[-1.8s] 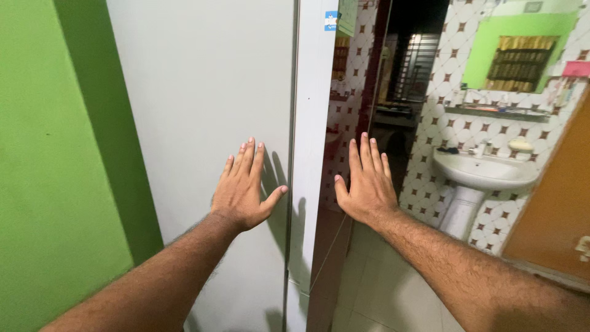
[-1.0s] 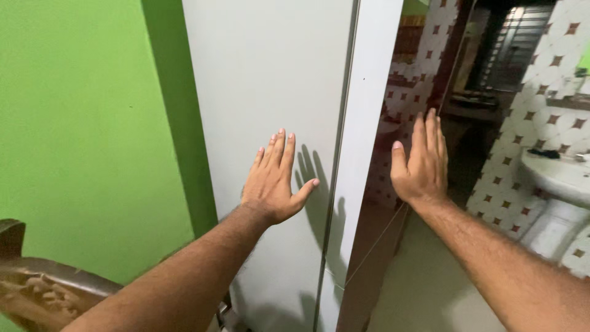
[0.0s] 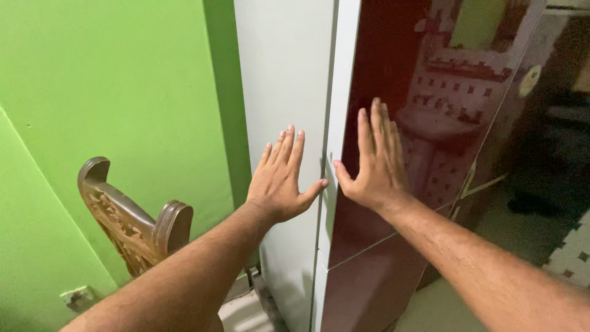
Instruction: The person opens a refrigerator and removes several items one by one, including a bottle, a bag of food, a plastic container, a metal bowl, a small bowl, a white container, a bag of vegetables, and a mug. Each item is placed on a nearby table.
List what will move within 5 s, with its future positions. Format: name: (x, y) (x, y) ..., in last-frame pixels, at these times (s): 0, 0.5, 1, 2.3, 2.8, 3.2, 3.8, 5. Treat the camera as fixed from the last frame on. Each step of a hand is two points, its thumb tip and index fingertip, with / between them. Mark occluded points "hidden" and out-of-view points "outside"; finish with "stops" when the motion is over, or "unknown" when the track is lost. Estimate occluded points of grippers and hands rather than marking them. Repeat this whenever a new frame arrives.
maroon upper refrigerator door: (424, 115) (417, 118) (416, 116) outside outside outside outside (511, 98)
left hand: (324, 181)/(298, 130) (323, 192)/(302, 137) (332, 195)/(308, 139) (405, 195)/(355, 134) (456, 198)/(404, 129) (455, 200)/(407, 130) (437, 197)/(393, 130) (415, 208)/(369, 157)
right hand: (338, 164)/(366, 110) (318, 174)/(325, 157) (305, 163)/(323, 161) (551, 224)/outside outside outside outside outside

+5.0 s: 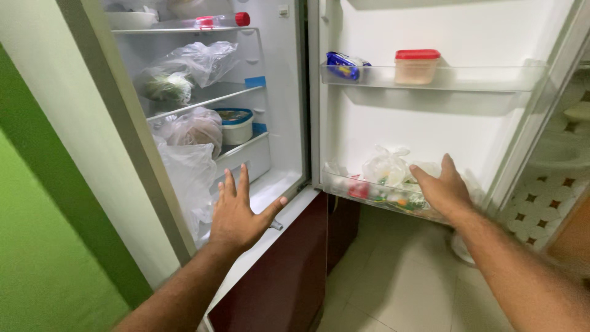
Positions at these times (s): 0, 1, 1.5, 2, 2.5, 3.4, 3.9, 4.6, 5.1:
flat clear bottle with red cap: (203, 21) (203, 21) (203, 21) (203, 21) (203, 21) (203, 21) (203, 21) (203, 21) outside
left hand: (284, 202)/(241, 167) (247, 164)/(196, 139) (247, 158)/(195, 140) (243, 147)/(189, 132) (232, 116)/(172, 107) (215, 77)/(159, 74) (218, 92)/(168, 88) (222, 49)/(204, 17) (208, 18)/(205, 13)
right hand: (414, 170)/(450, 158) (232, 146)/(250, 130) (229, 146)/(240, 129) (233, 138)/(242, 121) (233, 108)/(243, 94) (225, 71)/(234, 59) (223, 90)/(230, 79) (238, 36)/(257, 18) (234, 25)/(239, 3)

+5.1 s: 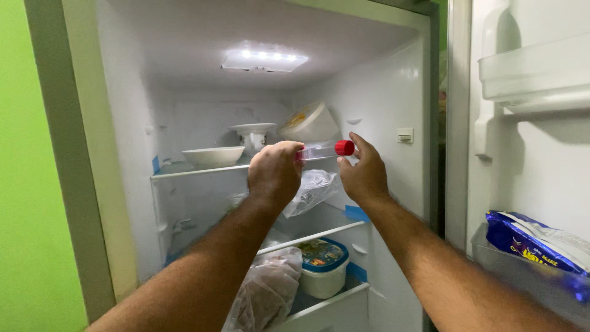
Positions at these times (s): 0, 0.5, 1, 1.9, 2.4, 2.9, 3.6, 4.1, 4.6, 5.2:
flat clear bottle with red cap: (309, 151) (311, 152) (312, 152) (321, 154) (333, 154) (345, 205) outside hidden hidden hidden
left hand: (302, 156)/(302, 149) (303, 156)/(304, 152) (308, 163)/(306, 148) (318, 168)/(312, 148) (339, 174)/(332, 148) (361, 249)/(345, 214) outside unknown
right hand: (341, 160)/(353, 134) (340, 155)/(349, 139) (344, 150)/(354, 137) (368, 151)/(381, 135) (401, 145)/(417, 122) (408, 185)/(410, 163) outside unknown

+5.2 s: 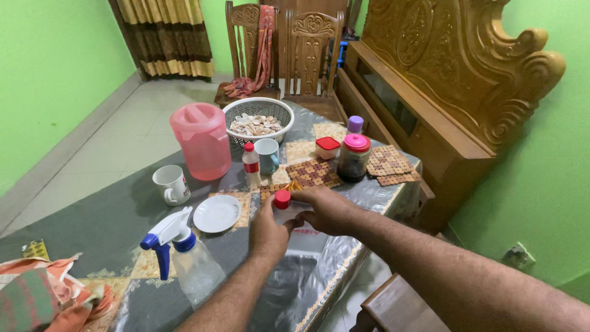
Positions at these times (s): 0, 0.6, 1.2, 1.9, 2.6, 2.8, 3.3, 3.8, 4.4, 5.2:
flat clear bottle with red cap: (299, 219) (300, 205) (300, 202) (306, 217) stops
left hand: (302, 222)/(279, 197) (296, 202)/(278, 184) (295, 202)/(278, 188) (302, 179)/(259, 150) (577, 233)/(503, 159) outside unknown
right hand: (300, 221)/(286, 198) (308, 202)/(307, 188) (310, 194)/(308, 177) (310, 176)/(312, 160) outside outside unknown

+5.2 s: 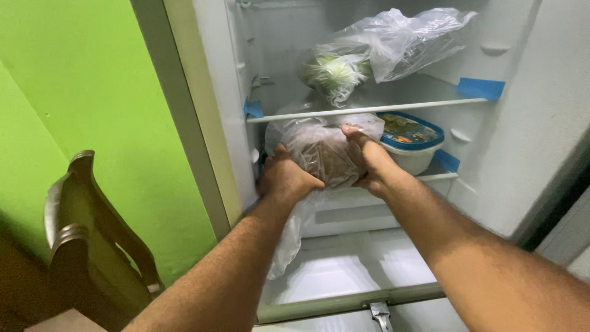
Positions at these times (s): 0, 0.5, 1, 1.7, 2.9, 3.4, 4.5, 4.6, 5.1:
plastic bag of brown food: (324, 152) (325, 162) (345, 210) (264, 309) outside outside outside outside outside
left hand: (323, 187)/(276, 145) (331, 207)/(280, 164) (330, 281)/(280, 204) outside/(163, 299) outside outside outside outside outside
right hand: (345, 128)/(340, 136) (355, 131)/(340, 142) (393, 173)/(356, 187) (303, 281)/(291, 279) outside outside outside outside outside

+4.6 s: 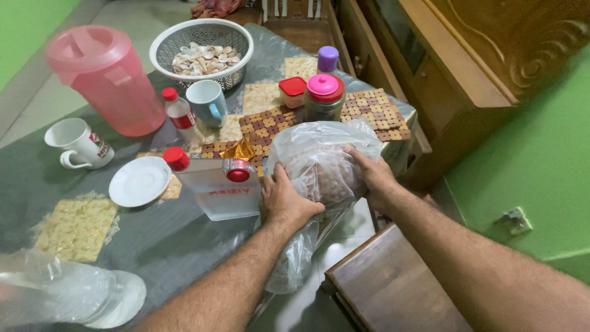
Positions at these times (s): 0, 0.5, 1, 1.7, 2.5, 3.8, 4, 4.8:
plastic bag of brown food: (324, 166) (316, 163) (323, 161) (326, 186) (326, 186) hidden hidden hidden
left hand: (321, 210)/(276, 163) (316, 201)/(272, 158) (326, 185)/(290, 133) (466, 190)/(437, 137) unknown
right hand: (348, 150)/(349, 150) (338, 145)/(347, 142) (355, 148)/(371, 157) (530, 179)/(527, 187) unknown

